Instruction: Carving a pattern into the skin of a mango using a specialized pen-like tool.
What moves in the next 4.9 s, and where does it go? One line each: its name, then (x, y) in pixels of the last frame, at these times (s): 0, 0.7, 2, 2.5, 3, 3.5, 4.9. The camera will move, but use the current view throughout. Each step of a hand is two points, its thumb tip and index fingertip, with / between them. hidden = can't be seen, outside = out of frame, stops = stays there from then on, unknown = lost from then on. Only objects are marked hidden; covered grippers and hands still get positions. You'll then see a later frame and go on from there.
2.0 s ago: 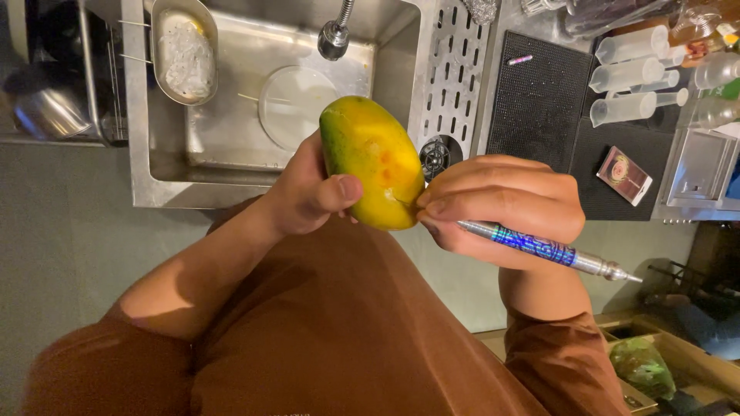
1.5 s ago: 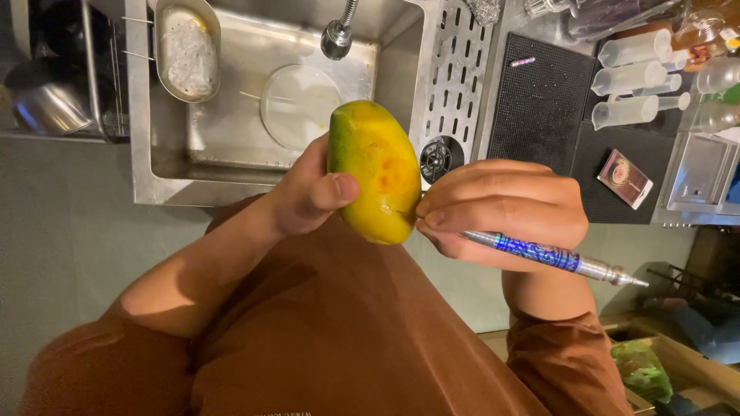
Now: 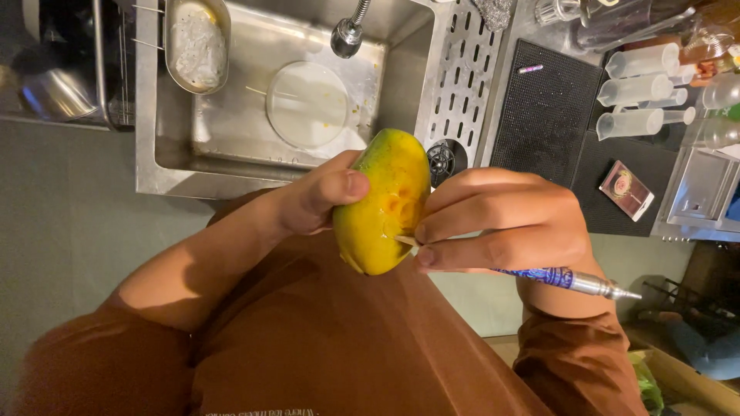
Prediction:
yellow-green mango: (383, 201) (383, 207) (384, 160) (379, 158) (379, 159) (380, 162) (379, 186)
pen-like carving knife with iridescent grip: (520, 270) (518, 269) (479, 254) (483, 253) (482, 253) (477, 266) (517, 263)
left hand: (359, 182)/(412, 191) (362, 189)/(413, 194) (403, 214)/(356, 127) (396, 217)/(352, 125) (398, 216)/(352, 126) (395, 221)/(355, 125) (380, 251)/(369, 140)
right hand: (438, 272)/(429, 251) (446, 273)/(425, 250) (420, 210)/(446, 206) (423, 214)/(449, 206) (419, 210)/(445, 205) (410, 205)/(440, 206) (427, 232)/(439, 225)

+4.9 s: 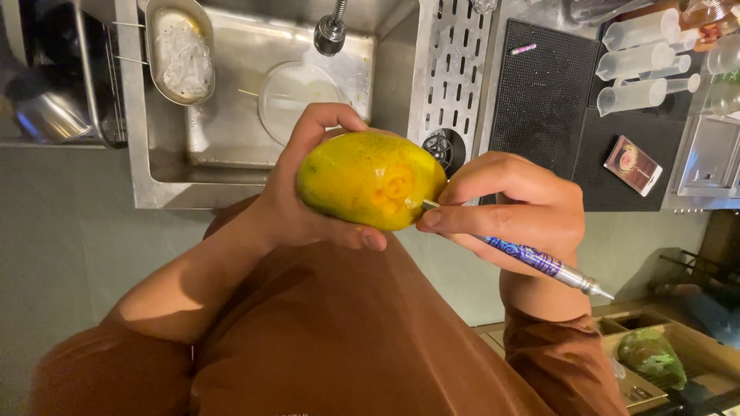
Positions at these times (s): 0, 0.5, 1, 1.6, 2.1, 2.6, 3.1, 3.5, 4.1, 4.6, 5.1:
yellow-green mango: (371, 180) (371, 181) (370, 190) (364, 197) (364, 202) (359, 213) (359, 213) (355, 165) stops
pen-like carving knife with iridescent grip: (517, 251) (506, 259) (517, 254) (511, 259) (511, 261) (510, 258) (506, 258) (512, 244) (473, 250) (485, 253) (467, 252)
left hand: (377, 247)/(357, 134) (370, 243)/(366, 128) (365, 248)/(378, 143) (347, 248)/(384, 159) (344, 255)/(386, 165) (336, 259)/(386, 182) (337, 263)/(383, 178) (367, 226)/(339, 127) (386, 217)/(341, 136) (385, 212)/(328, 131) (386, 210)/(330, 135)
right hand: (423, 225)/(434, 217) (434, 235)/(430, 220) (425, 243)/(430, 231) (444, 269)/(426, 250) (447, 267)/(424, 253) (458, 272)/(424, 261) (443, 272)/(424, 261) (455, 259)/(468, 242) (421, 207)/(432, 207) (440, 206)/(452, 203) (413, 210)/(429, 204)

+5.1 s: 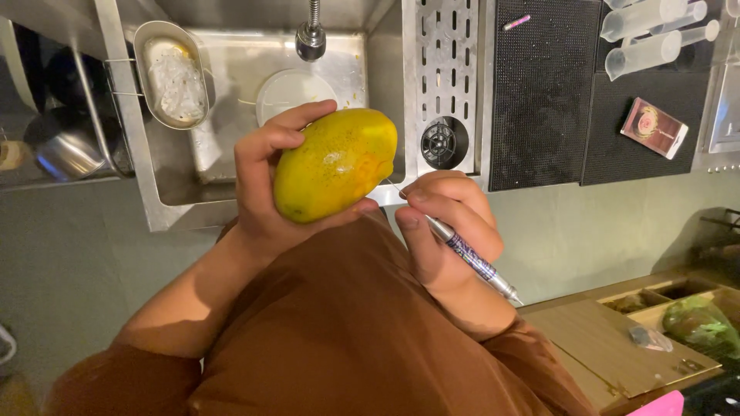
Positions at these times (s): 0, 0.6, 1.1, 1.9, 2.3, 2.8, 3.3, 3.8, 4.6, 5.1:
yellow-green mango: (335, 165) (333, 164) (328, 161) (319, 140) (325, 147) (331, 149) (328, 149) (327, 151) (333, 151) (338, 154)
pen-like carving knife with iridescent grip: (457, 244) (449, 238) (469, 238) (476, 191) (453, 239) (433, 250) (432, 251) (427, 252) (439, 251) (445, 255)
left hand: (372, 208)/(299, 139) (372, 209)/(296, 138) (365, 213)/(288, 131) (253, 128)/(342, 113) (268, 121)/(347, 112) (273, 135)/(332, 93) (272, 141)/(327, 97) (270, 142)/(326, 97) (273, 122)/(350, 125) (276, 123)/(359, 124)
right hand: (398, 205)/(413, 198) (391, 202)/(407, 193) (425, 205)/(441, 190) (446, 183)/(445, 170) (399, 199)/(417, 197) (378, 209)/(395, 203) (377, 207)/(396, 205) (369, 207)/(393, 209) (376, 205)/(396, 207) (375, 214)/(392, 207)

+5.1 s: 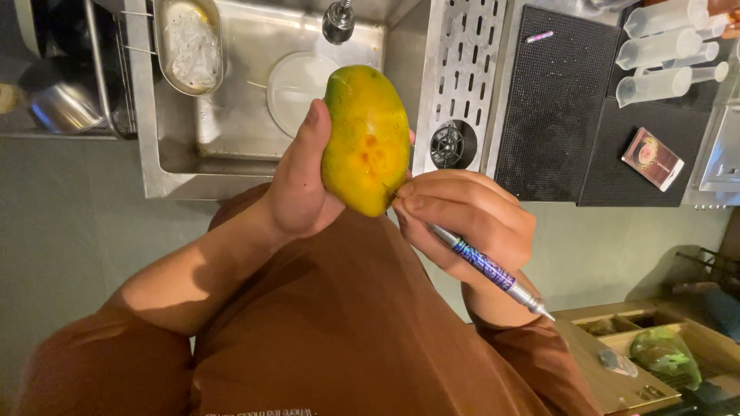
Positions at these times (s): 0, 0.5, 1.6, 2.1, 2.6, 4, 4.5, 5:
yellow-green mango: (367, 140) (365, 146) (374, 160) (376, 175) (379, 183) (372, 163) (372, 168) (373, 179)
pen-like carving knife with iridescent grip: (468, 252) (478, 251) (497, 255) (503, 268) (503, 265) (505, 257) (497, 263) (499, 270)
left hand: (310, 99)/(391, 112) (314, 98)/(393, 115) (340, 93)/(414, 150) (351, 101)/(415, 180) (360, 109)/(416, 190) (332, 96)/(407, 162) (337, 94)/(413, 166) (347, 100)/(414, 181)
right hand: (399, 205)/(420, 198) (405, 207)/(419, 199) (401, 219)/(414, 212) (415, 241)/(406, 221) (428, 250)/(408, 229) (403, 230)/(421, 217) (400, 223)/(413, 220) (415, 259)/(403, 237)

